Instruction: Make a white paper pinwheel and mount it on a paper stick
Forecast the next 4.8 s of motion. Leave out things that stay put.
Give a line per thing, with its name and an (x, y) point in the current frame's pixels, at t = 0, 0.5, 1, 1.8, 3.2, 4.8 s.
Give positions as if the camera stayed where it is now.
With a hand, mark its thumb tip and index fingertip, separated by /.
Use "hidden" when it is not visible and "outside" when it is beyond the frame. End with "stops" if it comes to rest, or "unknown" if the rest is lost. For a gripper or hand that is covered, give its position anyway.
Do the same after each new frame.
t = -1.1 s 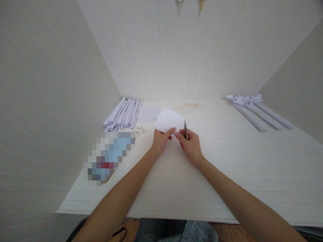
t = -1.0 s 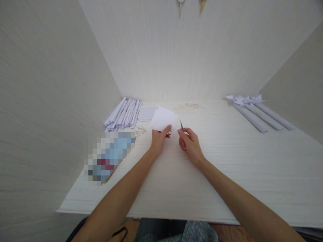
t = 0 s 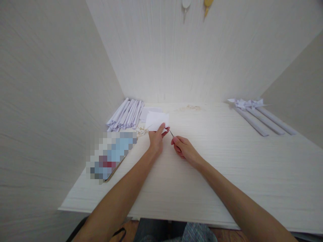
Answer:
white paper square: (157, 122) (159, 122) (159, 121) (158, 122) (172, 126) (168, 123)
small metal snips: (173, 136) (173, 136) (174, 136) (172, 137) (183, 106) hidden
left hand: (166, 124)/(163, 123) (168, 124)/(165, 124) (168, 124)/(165, 124) (167, 124)/(163, 123) (179, 132)/(177, 131) (174, 128)/(173, 124)
right hand: (172, 137)/(172, 144) (172, 136)/(173, 144) (172, 137)/(174, 144) (171, 138)/(172, 144) (184, 110)/(184, 114) unknown

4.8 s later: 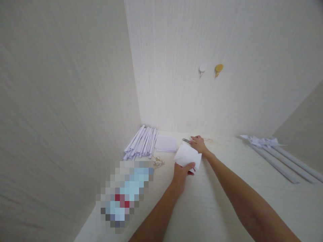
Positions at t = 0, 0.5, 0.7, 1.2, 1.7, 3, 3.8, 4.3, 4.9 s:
white paper square: (188, 157) (187, 156) (188, 157) (192, 161) stops
wooden toothpick: hidden (211, 144) (211, 162) (202, 177) (200, 177) (199, 177) hidden hidden (205, 172)
left hand: (195, 164)/(192, 158) (195, 163)/(190, 159) (196, 166)/(192, 162) (200, 170)/(195, 165) (201, 171)/(196, 168) (200, 170)/(195, 166) (202, 171)/(196, 172) (194, 164)/(189, 166) (198, 170)/(194, 168)

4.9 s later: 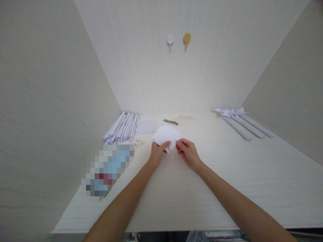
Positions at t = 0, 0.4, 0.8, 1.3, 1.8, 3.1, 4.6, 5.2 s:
wooden toothpick: (176, 143) (171, 148) (170, 149) (170, 149) (171, 149) hidden hidden hidden
right hand: (175, 141)/(178, 146) (171, 146)/(172, 152) (170, 148)/(171, 153) (170, 150)/(171, 153) (171, 148)/(172, 153) (168, 152)/(170, 153) (168, 149)/(171, 152) (169, 149)/(168, 148)

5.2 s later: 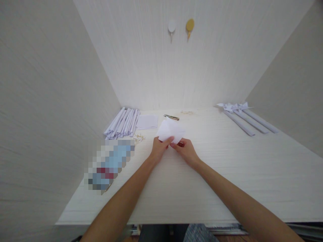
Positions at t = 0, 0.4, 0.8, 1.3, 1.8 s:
right hand: (170, 145)/(169, 143) (176, 138)/(182, 142) (180, 134)/(183, 140) (173, 141)/(174, 146) (171, 142)/(173, 147)

